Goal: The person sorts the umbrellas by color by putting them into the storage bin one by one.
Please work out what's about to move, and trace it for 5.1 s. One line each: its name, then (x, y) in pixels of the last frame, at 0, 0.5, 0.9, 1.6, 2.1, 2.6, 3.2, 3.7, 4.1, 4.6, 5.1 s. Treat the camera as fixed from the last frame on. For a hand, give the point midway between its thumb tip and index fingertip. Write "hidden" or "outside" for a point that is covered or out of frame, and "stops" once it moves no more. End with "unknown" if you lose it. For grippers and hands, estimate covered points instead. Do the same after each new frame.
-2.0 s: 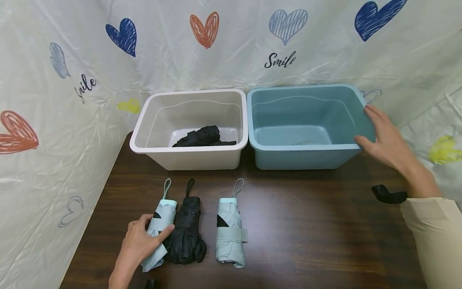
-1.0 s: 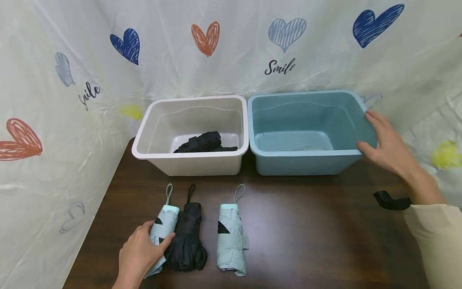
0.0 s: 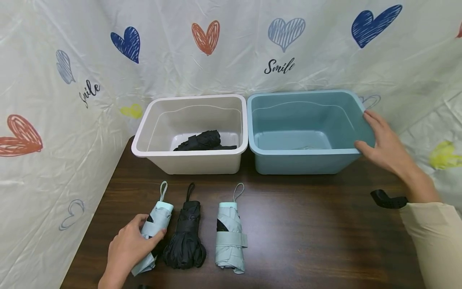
light blue folded umbrella: (153, 237) (151, 233) (159, 225) (174, 188) (194, 171) (215, 152) (236, 133) (256, 118) (271, 110) (285, 109) (294, 112)
left hand: (162, 224) (161, 221) (172, 213) (188, 181) (208, 164) (229, 146) (251, 127) (271, 112) (289, 103) (303, 104) (313, 110)

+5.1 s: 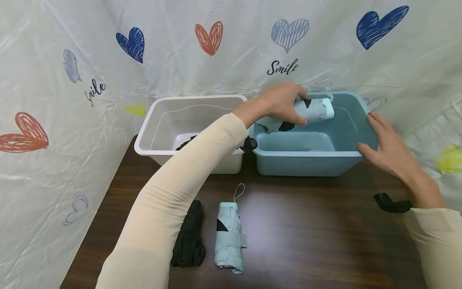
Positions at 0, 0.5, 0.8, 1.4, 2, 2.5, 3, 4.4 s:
light blue folded umbrella: (296, 113) (290, 132) (285, 136) stops
left hand: (316, 112) (318, 109) (302, 107) (254, 115) (201, 156) (186, 177) (186, 198) (191, 220)

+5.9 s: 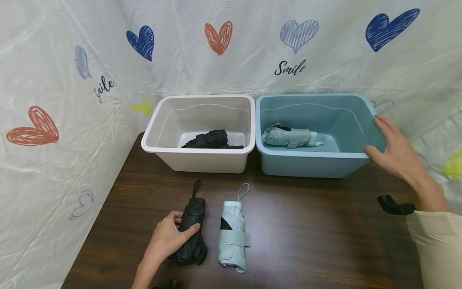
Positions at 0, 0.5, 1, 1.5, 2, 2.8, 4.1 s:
black folded umbrella: (191, 232) (188, 231) (182, 226) (173, 218) (165, 204) (169, 169) (186, 129)
left hand: (196, 221) (194, 219) (187, 214) (179, 204) (170, 188) (176, 156) (197, 119)

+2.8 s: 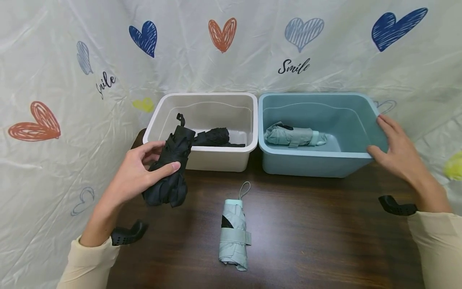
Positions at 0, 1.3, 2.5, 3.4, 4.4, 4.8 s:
black folded umbrella: (171, 167) (188, 127) (205, 137) stops
left hand: (178, 154) (200, 117) (214, 109) (196, 140) (211, 175) (225, 194)

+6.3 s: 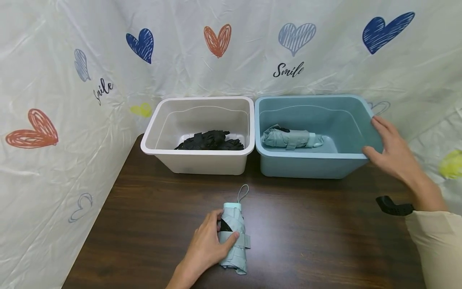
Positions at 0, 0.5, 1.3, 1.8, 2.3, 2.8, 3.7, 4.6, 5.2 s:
light blue folded umbrella: (232, 238) (233, 238) (234, 237) (234, 238) (233, 239) (228, 236) (224, 231) (227, 201) (234, 163)
left hand: (236, 224) (240, 225) (242, 228) (242, 228) (240, 228) (235, 225) (234, 218) (237, 187) (245, 152)

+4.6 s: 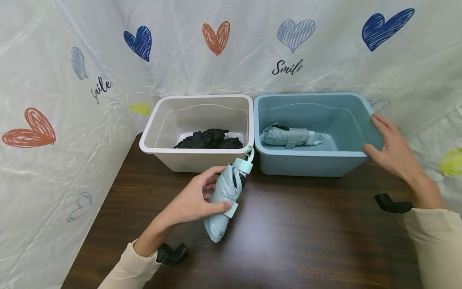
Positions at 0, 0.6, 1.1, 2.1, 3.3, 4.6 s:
light blue folded umbrella: (226, 200) (233, 161) (234, 144) (257, 122) (290, 121) (288, 145)
left hand: (236, 186) (244, 150) (245, 133) (268, 115) (301, 116) (268, 115)

